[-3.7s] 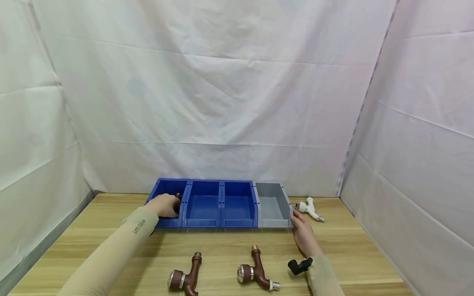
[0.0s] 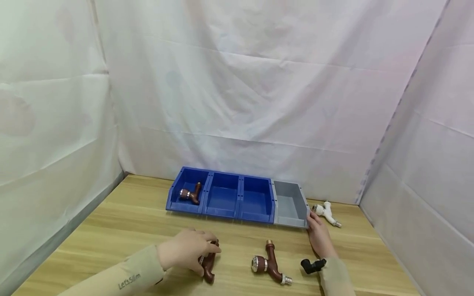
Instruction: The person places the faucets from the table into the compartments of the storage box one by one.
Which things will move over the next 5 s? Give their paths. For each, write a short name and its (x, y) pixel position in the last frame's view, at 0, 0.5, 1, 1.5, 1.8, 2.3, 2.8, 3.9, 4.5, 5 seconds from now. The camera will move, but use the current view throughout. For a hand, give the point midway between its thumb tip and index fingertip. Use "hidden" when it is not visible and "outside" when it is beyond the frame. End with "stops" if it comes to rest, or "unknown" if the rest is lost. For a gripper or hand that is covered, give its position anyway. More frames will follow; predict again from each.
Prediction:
left hand: (211, 267) (211, 272) (211, 280) (211, 280) (211, 280) (209, 277) (213, 277) (211, 280) stops

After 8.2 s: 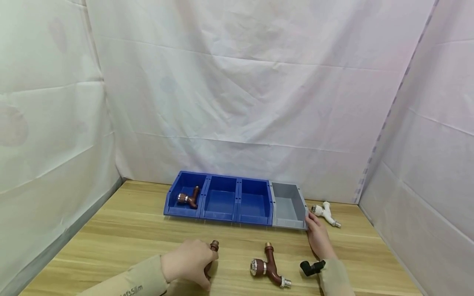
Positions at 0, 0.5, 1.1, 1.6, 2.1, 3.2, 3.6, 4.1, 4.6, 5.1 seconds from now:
brown faucet with silver-trimmed knob: (208, 265) (209, 264) (209, 262) (209, 260) (209, 258) (212, 251) (212, 249) (212, 248) (214, 243) (215, 241)
left hand: (206, 283) (208, 282) (208, 279) (210, 277) (208, 275) (214, 267) (212, 265) (213, 263) (216, 257) (217, 255)

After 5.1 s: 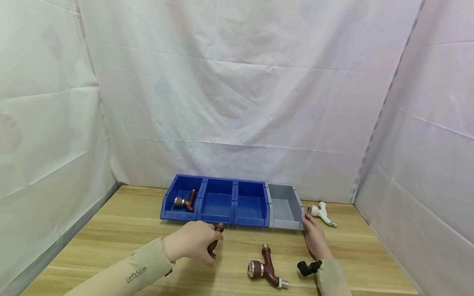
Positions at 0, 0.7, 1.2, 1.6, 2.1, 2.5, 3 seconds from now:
brown faucet with silver-trimmed knob: (212, 243) (213, 240) (214, 239) (213, 237) (212, 235) stops
left hand: (215, 258) (218, 253) (219, 251) (219, 248) stops

